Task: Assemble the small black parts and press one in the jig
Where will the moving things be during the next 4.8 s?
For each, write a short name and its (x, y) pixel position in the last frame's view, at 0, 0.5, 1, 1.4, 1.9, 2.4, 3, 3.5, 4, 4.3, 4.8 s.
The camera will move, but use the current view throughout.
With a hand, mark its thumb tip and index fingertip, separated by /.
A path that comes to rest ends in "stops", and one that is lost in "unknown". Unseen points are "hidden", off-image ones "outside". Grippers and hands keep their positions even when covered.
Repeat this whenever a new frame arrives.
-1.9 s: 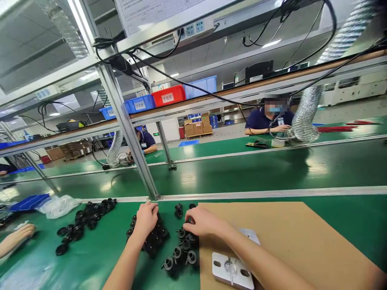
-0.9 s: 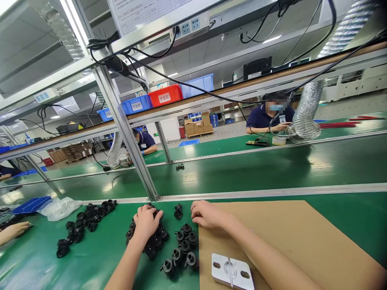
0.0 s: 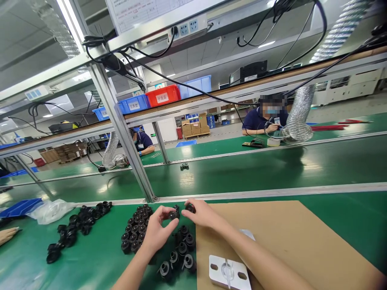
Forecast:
black plastic part with stem: (190, 208) (183, 211) (178, 210) (178, 208) (175, 209) (176, 212) (175, 214) (179, 215) (178, 211) (179, 214) (179, 210)
left hand: (176, 218)/(173, 214) (180, 220)/(180, 208) (179, 218)/(175, 208) (177, 217)/(174, 208) (176, 216)/(174, 205) (177, 218)/(176, 206) (177, 219)/(176, 208) (178, 220)/(178, 208) (177, 219)/(176, 207) (177, 219)/(176, 207) (172, 214)/(172, 202)
right hand: (183, 212)/(185, 207) (178, 201)/(180, 209) (175, 205)/(176, 205) (177, 204)/(178, 204) (176, 214)/(174, 205) (180, 215)/(170, 210) (176, 212)/(177, 209) (182, 218)/(174, 214) (180, 216)/(175, 207) (181, 202)/(186, 216) (180, 217)/(176, 212)

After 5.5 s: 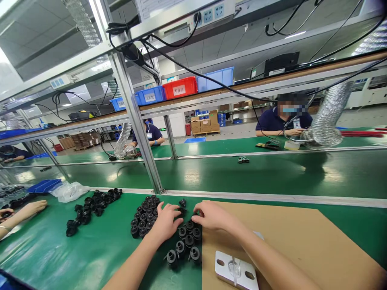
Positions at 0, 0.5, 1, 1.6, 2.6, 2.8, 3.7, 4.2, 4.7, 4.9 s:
black plastic part with stem: (181, 210) (185, 204) (198, 184) (195, 188) (187, 202) (188, 202) (187, 204) (187, 210) (190, 203) (190, 202)
black round plastic cap: hidden hidden (166, 225) (175, 213) (182, 205) (182, 205) (180, 207) (182, 212) (182, 206) (183, 204)
left hand: (182, 219)/(184, 218) (180, 207)/(185, 203) (172, 235)/(175, 212) (183, 214)/(181, 210) (183, 209)/(183, 195) (182, 210)/(182, 197) (185, 212)/(183, 201) (187, 216)/(186, 205) (184, 213)/(180, 197) (180, 207)/(179, 196)
right hand: (194, 218)/(197, 219) (185, 213)/(183, 200) (201, 177)/(198, 187) (195, 185)/(196, 189) (187, 204)/(184, 199) (187, 205)/(183, 200) (187, 211)/(183, 201) (188, 203)/(200, 216) (189, 208)/(186, 202) (190, 207)/(187, 200)

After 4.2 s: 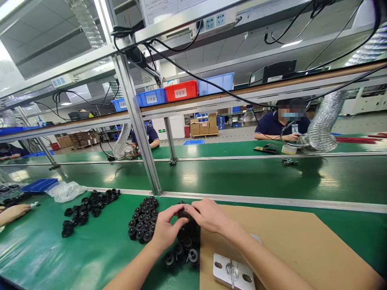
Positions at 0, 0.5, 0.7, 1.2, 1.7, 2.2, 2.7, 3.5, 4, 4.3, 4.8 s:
black plastic part with stem: hidden hidden hidden hidden (183, 207) (182, 206) (181, 205) (201, 184) (194, 193) (189, 199) (187, 203)
black round plastic cap: hidden hidden hidden hidden hidden hidden hidden hidden (168, 211) (176, 208) (181, 208)
black plastic part with stem: (186, 212) (189, 205) (189, 203) (202, 212) (198, 213) (195, 216) (195, 216) (195, 216) (195, 216) (195, 216) hidden
black round plastic cap: (181, 213) (181, 207) (182, 206) (199, 213) (194, 216) (192, 220) (192, 220) (192, 220) (192, 220) (192, 220) hidden
left hand: (186, 218)/(185, 206) (183, 214)/(180, 199) (179, 209)/(179, 198) (174, 217)/(184, 202) (182, 212)/(186, 210) (179, 212)/(186, 201) (182, 210)/(183, 195) (171, 223)/(165, 218) (172, 215)/(172, 209) (182, 212)/(179, 203) (184, 213)/(183, 202)
right hand: (187, 205)/(199, 218) (189, 210)/(185, 204) (189, 208)/(186, 202) (202, 214)/(202, 213) (194, 218)/(194, 215) (197, 201)/(196, 205) (186, 204)/(183, 202) (203, 182)/(203, 183) unknown

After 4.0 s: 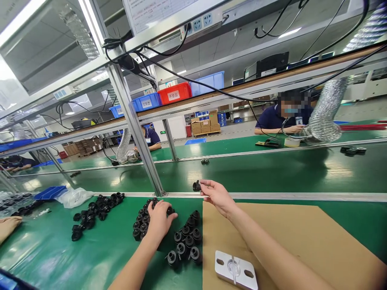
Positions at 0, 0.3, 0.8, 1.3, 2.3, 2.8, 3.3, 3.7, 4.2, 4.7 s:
black plastic part with stem: (193, 192) (189, 199) (187, 202) (184, 202) (187, 206) (188, 208) (189, 207) (187, 211) (185, 211) (196, 202)
black round plastic cap: (170, 211) (177, 208) (181, 207) (180, 207) (180, 210) (181, 210) (181, 210) (181, 212) stops
left hand: (174, 215)/(174, 209) (182, 212)/(179, 203) (184, 212)/(183, 201) (183, 211)/(181, 201) (185, 213)/(183, 203) (186, 215)/(185, 205) (184, 214)/(182, 204) (183, 215)/(183, 206) (184, 215)/(183, 206) (184, 216)/(185, 210)

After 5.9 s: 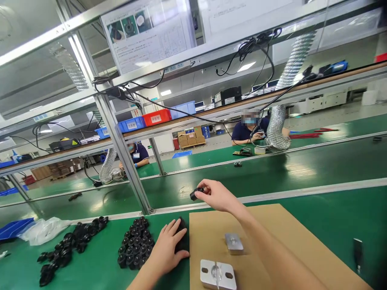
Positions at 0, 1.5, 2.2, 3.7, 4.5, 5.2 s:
slotted metal jig base: (218, 275) (220, 263) (219, 263) (221, 262) (222, 263) (224, 275)
square metal press block: (233, 242) (233, 242) (233, 242) (233, 242) (230, 230) (218, 244)
black plastic part with stem: (198, 193) (225, 230) (217, 246) (219, 249) (221, 256) (221, 265)
black round plastic cap: (194, 196) (224, 235) (216, 251) (219, 254) (220, 259) (220, 267)
left hand: (185, 257)/(187, 230) (211, 269)/(211, 243) (211, 262)/(209, 239) (212, 266)/(211, 239) (213, 270)/(214, 243) (212, 271)/(219, 249)
right hand: (197, 195)/(198, 193) (224, 226)/(221, 224) (219, 247)/(210, 238) (229, 239)/(221, 223) (239, 241)/(226, 219) (229, 255)/(216, 234)

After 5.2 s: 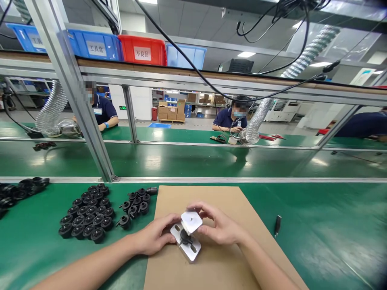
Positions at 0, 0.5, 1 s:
square metal press block: (191, 222) (187, 230) (189, 234)
left hand: (176, 241)/(186, 222) (176, 241)/(186, 219) (178, 243)/(184, 211)
right hand: (198, 231)/(188, 211) (195, 233)/(183, 225) (198, 245)/(183, 225)

